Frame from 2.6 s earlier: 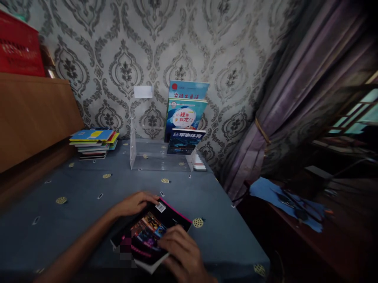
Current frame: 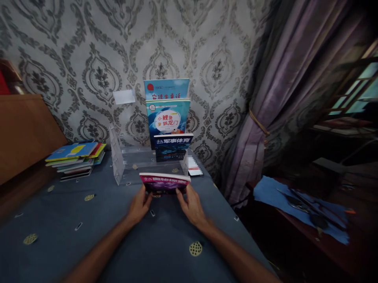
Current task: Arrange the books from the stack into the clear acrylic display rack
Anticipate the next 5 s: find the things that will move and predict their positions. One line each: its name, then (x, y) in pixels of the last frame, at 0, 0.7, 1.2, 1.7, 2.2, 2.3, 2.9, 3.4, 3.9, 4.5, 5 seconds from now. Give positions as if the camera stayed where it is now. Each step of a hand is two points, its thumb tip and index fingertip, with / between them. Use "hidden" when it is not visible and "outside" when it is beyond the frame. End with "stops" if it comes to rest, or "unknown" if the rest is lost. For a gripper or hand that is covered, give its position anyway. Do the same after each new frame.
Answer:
pink and purple book: (165, 185) (168, 181) (178, 157) (174, 142) (173, 141) (173, 141) (172, 143) stops
left hand: (152, 191)/(152, 186) (154, 188)/(155, 184) (158, 164)/(160, 161) (157, 150)/(157, 144) (157, 148)/(158, 143) (158, 148)/(159, 144) (158, 151)/(157, 148) (159, 150)/(155, 149) (158, 147)/(155, 149) stops
right hand: (178, 189)/(176, 187) (180, 185)/(178, 181) (187, 161)/(187, 162) (184, 143)/(185, 142) (182, 144)/(182, 140) (183, 143)/(182, 137) (182, 145)/(182, 142) (184, 146)/(184, 139) (186, 145)/(183, 142) stops

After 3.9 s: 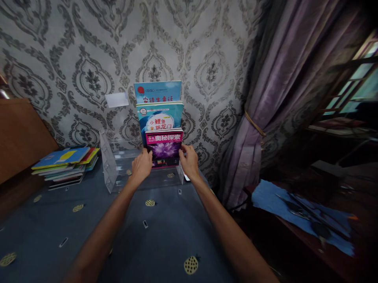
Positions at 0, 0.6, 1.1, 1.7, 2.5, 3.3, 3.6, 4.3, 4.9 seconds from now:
left hand: (151, 153)/(148, 154) (150, 151)/(148, 154) (149, 152)/(148, 153) (150, 152)/(149, 153) (150, 153)/(149, 155) (149, 154)/(150, 154) (149, 154)/(150, 154) (150, 158)/(150, 155) (178, 202)/(212, 240)
right hand: (180, 150)/(177, 146) (181, 150)/(177, 146) (181, 150)/(176, 145) (182, 150)/(177, 144) (183, 149)/(178, 145) (183, 149)/(178, 145) (183, 149)/(178, 145) (183, 149)/(178, 146) (187, 145)/(182, 140)

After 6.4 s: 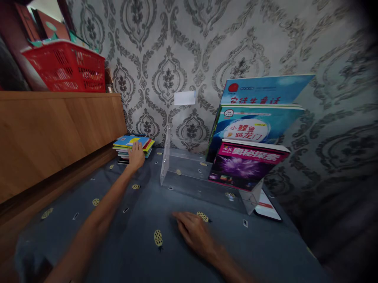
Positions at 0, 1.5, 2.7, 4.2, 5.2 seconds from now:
blue book with yellow patch: (131, 141) (123, 142) (129, 177) (135, 198) (150, 230)
left hand: (142, 152)/(141, 144) (130, 141)/(128, 140) (130, 179)/(129, 175) (135, 184)/(131, 177) (154, 206)/(154, 193)
right hand: (179, 221)/(169, 216) (179, 219)/(169, 214) (182, 210)/(175, 207) stops

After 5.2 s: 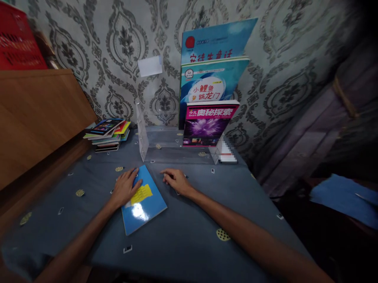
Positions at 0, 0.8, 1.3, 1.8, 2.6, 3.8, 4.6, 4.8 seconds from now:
blue book with yellow patch: (141, 199) (171, 209) (210, 208) (212, 210) (208, 205) (214, 211) stops
left hand: (140, 180)/(139, 169) (172, 187)/(171, 174) (208, 188)/(205, 174) (197, 183)/(201, 179) stops
right hand: (164, 175)/(158, 174) (186, 174)/(180, 172) (216, 168)/(210, 165) (211, 177)/(203, 174) (212, 177)/(205, 175) (212, 176)/(206, 174) (208, 180)/(199, 178) (212, 176)/(205, 174)

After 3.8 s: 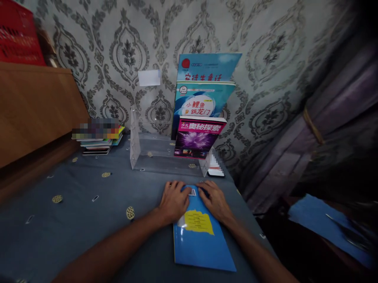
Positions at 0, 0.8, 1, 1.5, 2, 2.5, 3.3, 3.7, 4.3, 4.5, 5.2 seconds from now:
left hand: (188, 195)/(191, 189) (186, 196)/(191, 192) (187, 196)/(191, 191) (185, 195)/(188, 191) (185, 195)/(188, 191) (185, 195)/(187, 193) (185, 195)/(188, 191) (185, 195)/(188, 190) (184, 196)/(188, 190) (184, 196)/(189, 190) (189, 205)/(195, 197)
right hand: (199, 187)/(193, 186) (195, 192)/(186, 189) (199, 188)/(193, 185) (202, 187)/(197, 184) (202, 187)/(196, 185) (202, 187)/(196, 185) (202, 188)/(197, 185) (203, 187)/(197, 184) (201, 189)/(196, 185) (201, 192)/(196, 187) (203, 196)/(196, 189)

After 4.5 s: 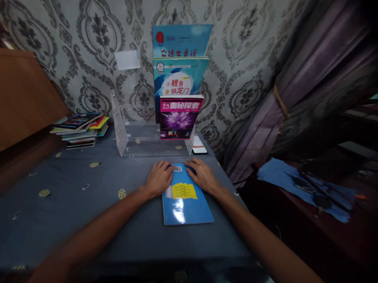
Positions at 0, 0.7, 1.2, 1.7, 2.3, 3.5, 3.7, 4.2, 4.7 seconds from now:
blue book with yellow patch: (184, 193) (184, 192) (184, 193) (182, 192) (178, 188) stops
left hand: (172, 173)/(176, 168) (177, 179)/(181, 172) (179, 184)/(183, 173) (182, 187)/(183, 175) (192, 201)/(198, 192) (188, 170)/(190, 166) (187, 172)/(189, 165) (188, 178)/(191, 172) (194, 189)/(197, 188)
right hand: (187, 167)/(182, 164) (188, 170)/(183, 166) (190, 173)/(184, 168) (194, 169)/(186, 165) (193, 169)/(186, 166) (194, 170)/(185, 163) (194, 171)/(184, 162) (197, 178)/(185, 169) (206, 195)/(191, 184)

